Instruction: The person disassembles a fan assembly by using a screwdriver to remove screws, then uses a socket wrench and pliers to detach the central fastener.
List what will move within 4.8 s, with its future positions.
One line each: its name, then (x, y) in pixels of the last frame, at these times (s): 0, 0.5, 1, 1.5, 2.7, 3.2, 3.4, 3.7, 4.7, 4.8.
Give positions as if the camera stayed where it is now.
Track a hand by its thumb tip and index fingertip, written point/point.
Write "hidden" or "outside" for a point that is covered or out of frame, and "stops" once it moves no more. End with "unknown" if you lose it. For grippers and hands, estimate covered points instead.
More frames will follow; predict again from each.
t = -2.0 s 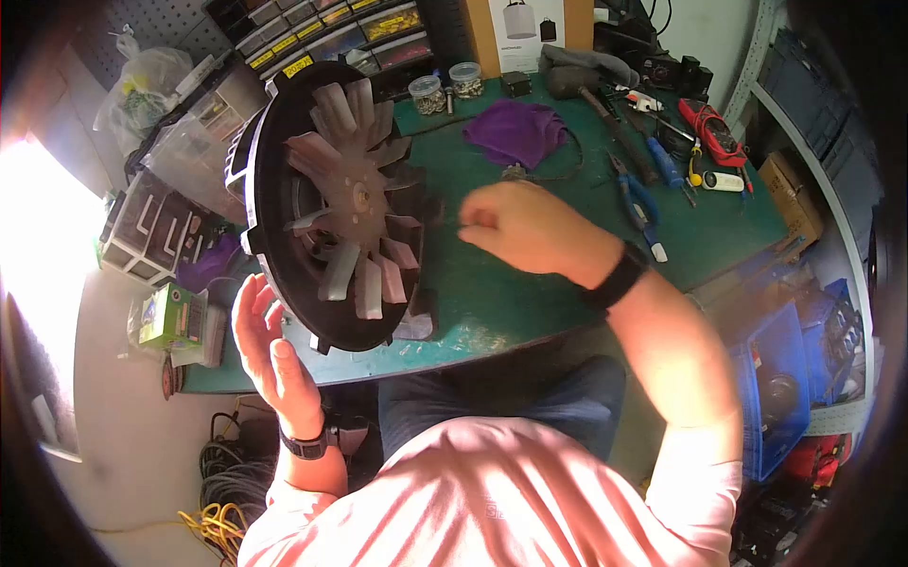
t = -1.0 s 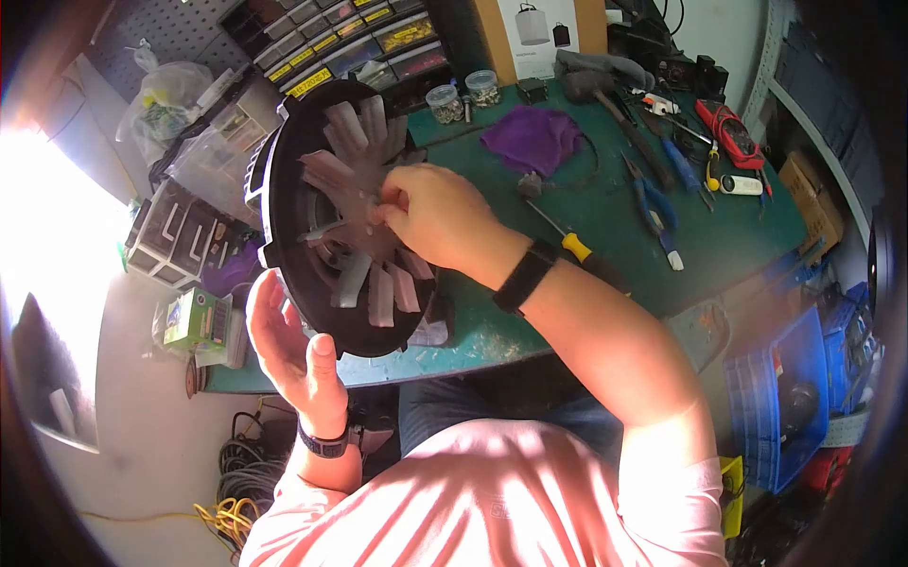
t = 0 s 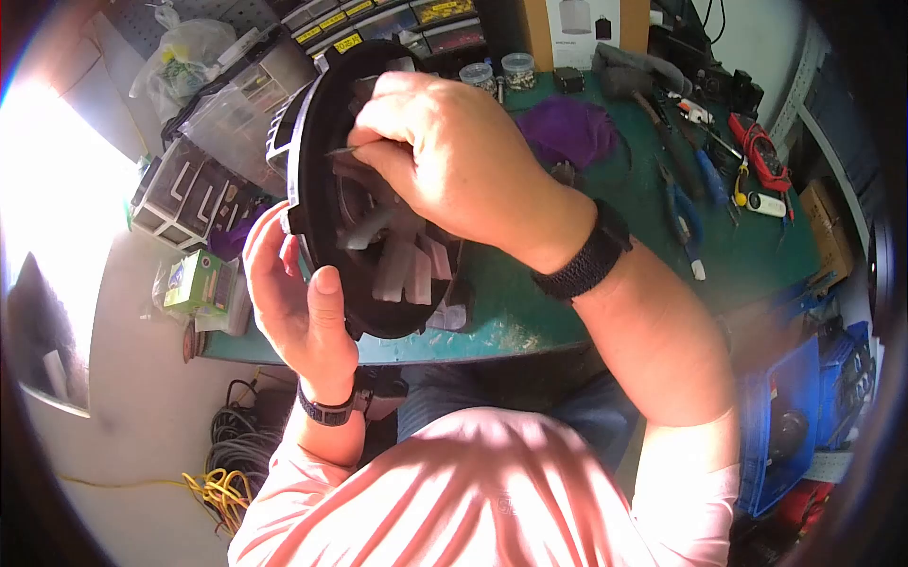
black fan assembly with metal blades: (357, 191) (382, 186) (388, 176) (361, 189) (350, 189) stops
yellow and gray screwdriver: (607, 242) (607, 242) (607, 242) (613, 239) (416, 222) (414, 217) (411, 216) (408, 215) (404, 203) (404, 202)
left hand: (326, 268)/(278, 219) (313, 270)/(261, 218) (362, 260)/(271, 202) (283, 270)/(249, 230) (284, 273)/(243, 212) (286, 271)/(243, 217) (285, 272)/(241, 218) (285, 272)/(241, 218) (286, 283)/(257, 236) (287, 284)/(257, 237)
right hand: (373, 152)/(379, 145) (461, 154)/(470, 131) (644, 306)/(657, 270) (642, 278)/(652, 254) (472, 270)/(475, 203) (479, 267)/(474, 201) (485, 267)/(464, 201) (488, 266)/(455, 204) (441, 249)/(450, 188) (441, 246)/(449, 188)

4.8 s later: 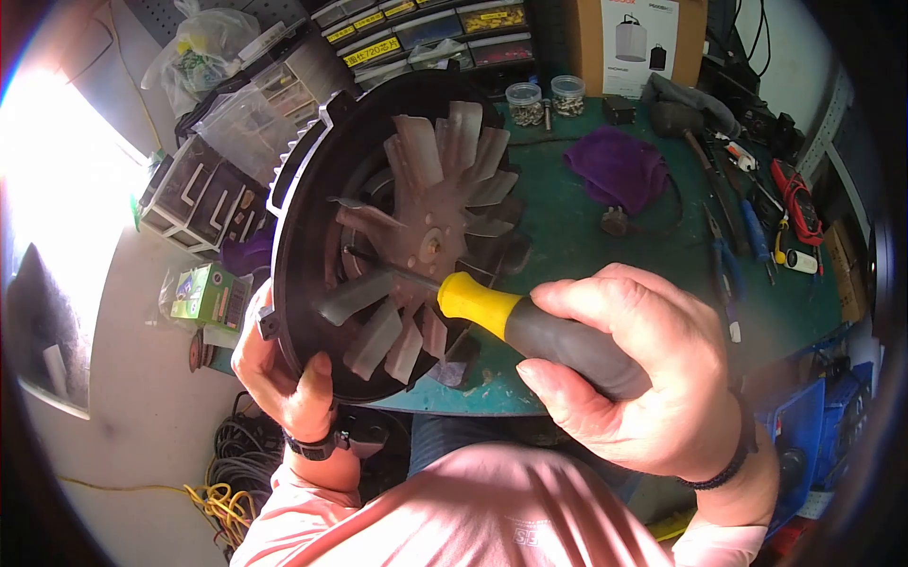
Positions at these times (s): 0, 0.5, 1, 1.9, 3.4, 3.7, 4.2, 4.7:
black fan assembly with metal blades: (392, 235) (390, 236) (390, 235) (365, 238) (379, 248) (385, 242) (374, 246) (364, 263)
yellow and gray screwdriver: (491, 308) (484, 331) (484, 311) (475, 321) (481, 330) (482, 327) (482, 318) (493, 303)
left hand: (319, 357)/(279, 289) (320, 356)/(278, 291) (318, 353)/(278, 287) (322, 364)/(293, 280) (319, 357)/(283, 272) (317, 354)/(277, 271) (319, 360)/(285, 275) (316, 352)/(285, 272)
right hand: (531, 364)/(554, 301) (551, 392)/(510, 377) (525, 353)/(535, 306) (530, 343)/(527, 326) (532, 385)/(531, 309) (538, 381)/(529, 313) (535, 381)/(530, 303) (579, 298)/(546, 289)

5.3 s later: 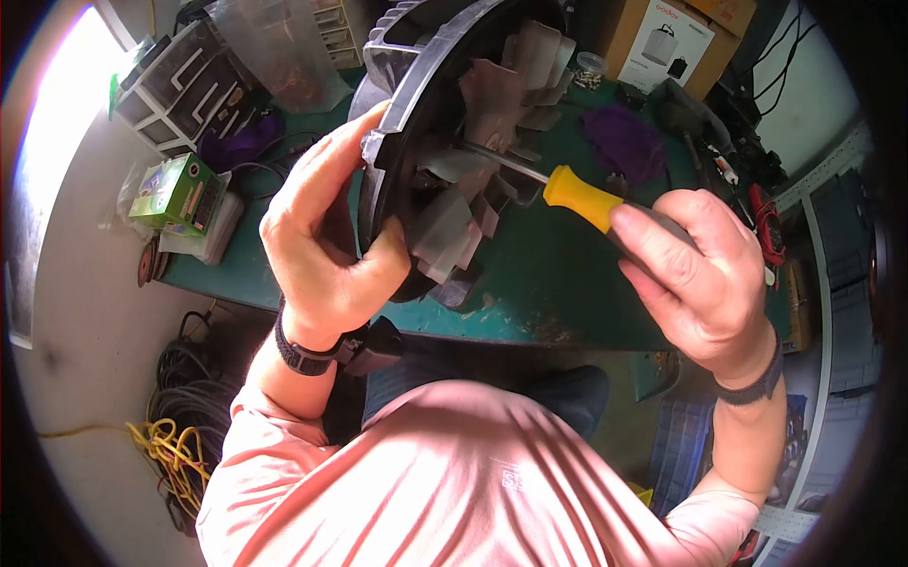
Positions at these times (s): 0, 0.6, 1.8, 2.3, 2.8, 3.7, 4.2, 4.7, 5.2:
yellow and gray screwdriver: (590, 201) (606, 209) (619, 214) (588, 217) (599, 216) (599, 203) (613, 207) (629, 206) (628, 204)
right hand: (641, 263)/(631, 209) (639, 259)/(642, 209) (639, 269)/(662, 186) (628, 273)/(625, 218) (667, 220)/(616, 238) (647, 261)/(642, 212) (662, 216)/(642, 227) (677, 221)/(661, 194) (632, 258)/(672, 184)

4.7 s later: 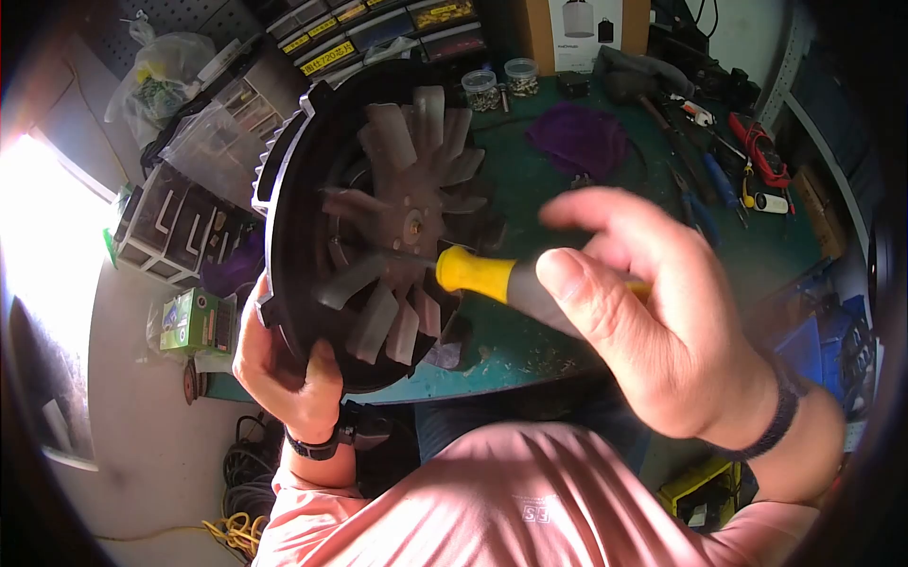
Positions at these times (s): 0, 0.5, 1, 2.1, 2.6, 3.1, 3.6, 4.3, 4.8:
yellow and gray screwdriver: (488, 276) (482, 277) (479, 274) (503, 279) (508, 285) (501, 276) (500, 271) (498, 277) (513, 265)
left hand: (319, 348)/(277, 276) (321, 343)/(274, 271) (319, 346)/(270, 270) (313, 337)/(272, 279) (307, 332)/(273, 279) (321, 340)/(270, 283) (313, 347)/(258, 289) stops
right hand: (540, 277)/(546, 232) (535, 313)/(501, 249) (566, 308)/(533, 276) (538, 298)/(552, 266) (557, 300)/(575, 276) (552, 331)/(572, 251) (564, 330)/(568, 268) (559, 344)/(556, 262) (543, 344)/(553, 222)

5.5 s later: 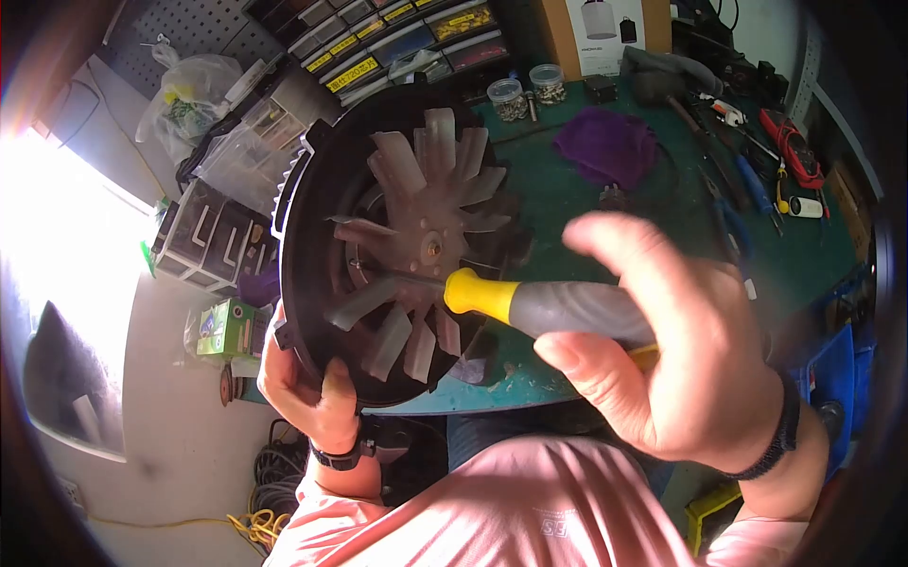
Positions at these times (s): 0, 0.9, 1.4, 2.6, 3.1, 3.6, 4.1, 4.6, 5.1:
yellow and gray screwdriver: (494, 298) (487, 321) (486, 307) (492, 322) (493, 327) (494, 324) (491, 327) (489, 325) (481, 332)
right hand: (547, 346)/(576, 248) (559, 379)/(567, 309) (557, 372)/(555, 276) (557, 407)/(563, 266) (559, 392)/(571, 297) (570, 393)/(582, 281) (564, 377)/(551, 295) (574, 375)/(551, 315) (558, 389)/(544, 293)

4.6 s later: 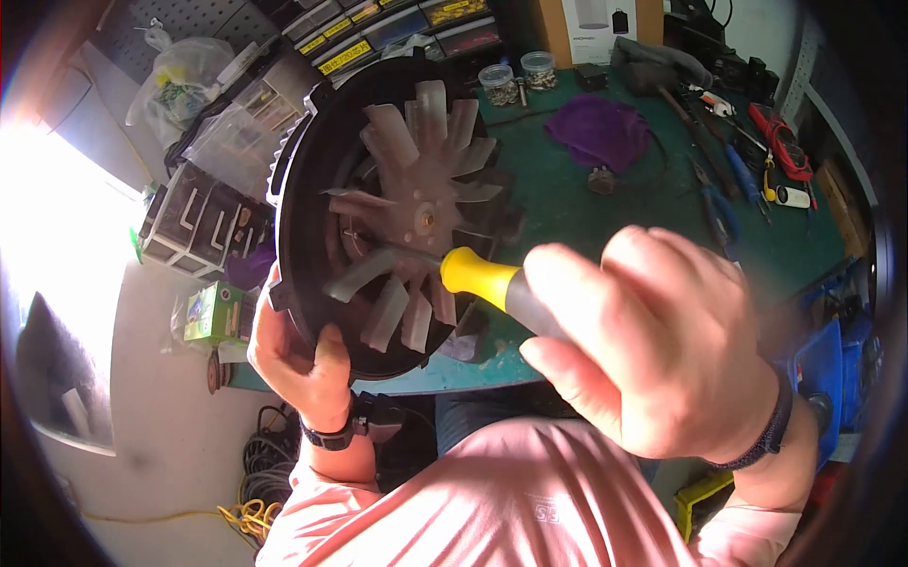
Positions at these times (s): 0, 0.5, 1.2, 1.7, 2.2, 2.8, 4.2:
yellow and gray screwdriver: (491, 279) (485, 281) (493, 277) (499, 279) (499, 288) (500, 293) (692, 312)
small silver screw: hidden hidden hidden (354, 236) (353, 234) (354, 235) (517, 313)
left hand: (327, 332)/(284, 265) (328, 333)/(284, 262) (327, 335)/(281, 266) (326, 335)/(284, 262) (326, 334)/(283, 262) (335, 324)/(287, 271) (261, 376)/(256, 314)
right hand: (574, 333)/(554, 262) (560, 343)/(548, 236) (557, 332)/(599, 199) (549, 350)/(601, 201) (558, 345)/(599, 221) (558, 350)/(578, 294) (721, 341)/(730, 323)

